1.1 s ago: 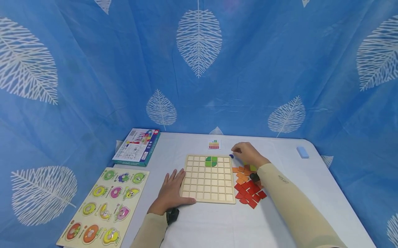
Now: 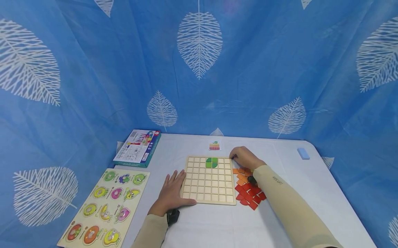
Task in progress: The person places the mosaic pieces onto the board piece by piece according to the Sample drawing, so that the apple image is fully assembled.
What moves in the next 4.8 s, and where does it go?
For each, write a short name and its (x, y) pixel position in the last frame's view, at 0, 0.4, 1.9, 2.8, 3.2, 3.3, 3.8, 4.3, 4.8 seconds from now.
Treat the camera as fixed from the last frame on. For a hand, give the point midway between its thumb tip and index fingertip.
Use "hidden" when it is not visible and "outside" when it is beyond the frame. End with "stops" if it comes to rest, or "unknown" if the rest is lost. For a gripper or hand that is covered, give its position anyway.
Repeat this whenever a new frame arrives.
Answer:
small dark blue mosaic piece: (233, 157) (235, 156) (237, 159) (223, 160) (216, 162) (213, 163) (204, 165) stops
right hand: (233, 159) (234, 160) (235, 160) (222, 161) (215, 162) (212, 163) (203, 165) stops

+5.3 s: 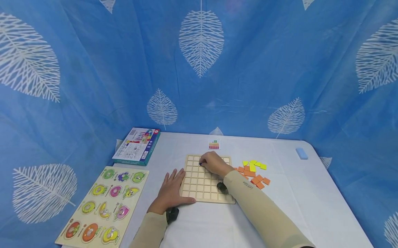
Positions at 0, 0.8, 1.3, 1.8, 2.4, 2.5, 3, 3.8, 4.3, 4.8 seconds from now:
yellow square mosaic tile: (254, 162) (254, 162) (254, 162) (254, 162) (254, 162) (254, 162) (254, 161) (254, 161) (251, 157) (237, 157)
right hand: (201, 164) (212, 157) (230, 153) (245, 154) (254, 160) (255, 161) (254, 161) (255, 163) (251, 159) (238, 158)

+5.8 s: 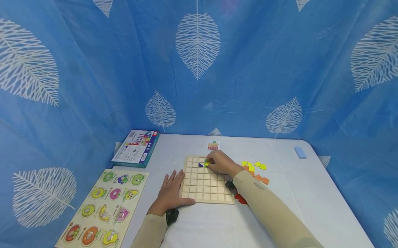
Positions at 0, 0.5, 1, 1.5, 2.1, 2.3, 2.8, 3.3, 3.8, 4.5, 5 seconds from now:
yellow square mosaic tile: (207, 164) (195, 168) (188, 170) stops
yellow square mosaic tile: (263, 167) (263, 167) (263, 167) (263, 167) (263, 167) (263, 167) (263, 167) (263, 167) (262, 165) (244, 161) (220, 162)
right hand: (208, 165) (196, 168) (188, 170) (189, 170) (196, 167) (209, 163) (248, 159) (263, 168) (263, 166) (245, 161) (221, 162)

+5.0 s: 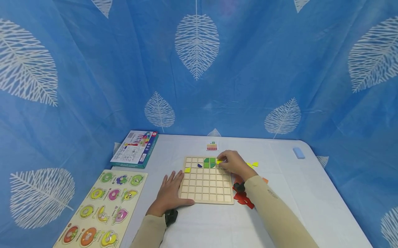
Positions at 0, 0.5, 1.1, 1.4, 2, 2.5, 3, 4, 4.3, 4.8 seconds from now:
yellow square mosaic tile: (219, 162) (200, 169) (193, 170) stops
right hand: (220, 162) (200, 169) (193, 170) (193, 171) (215, 160) (250, 160) (244, 164) stops

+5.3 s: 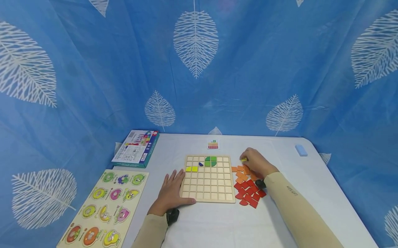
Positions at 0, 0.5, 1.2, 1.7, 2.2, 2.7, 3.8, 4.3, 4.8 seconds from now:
yellow square mosaic tile: (244, 159) (243, 161) (229, 162) (213, 164) (200, 169) stops
right hand: (243, 163) (245, 161) (231, 160) (214, 163) (203, 168) stops

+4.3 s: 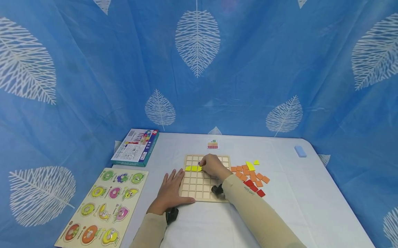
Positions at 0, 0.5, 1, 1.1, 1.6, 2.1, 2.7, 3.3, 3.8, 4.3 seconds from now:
right hand: (203, 168) (202, 168) (200, 168) (200, 167) (202, 165) (199, 167) (200, 168) (219, 155) (243, 154) (250, 159)

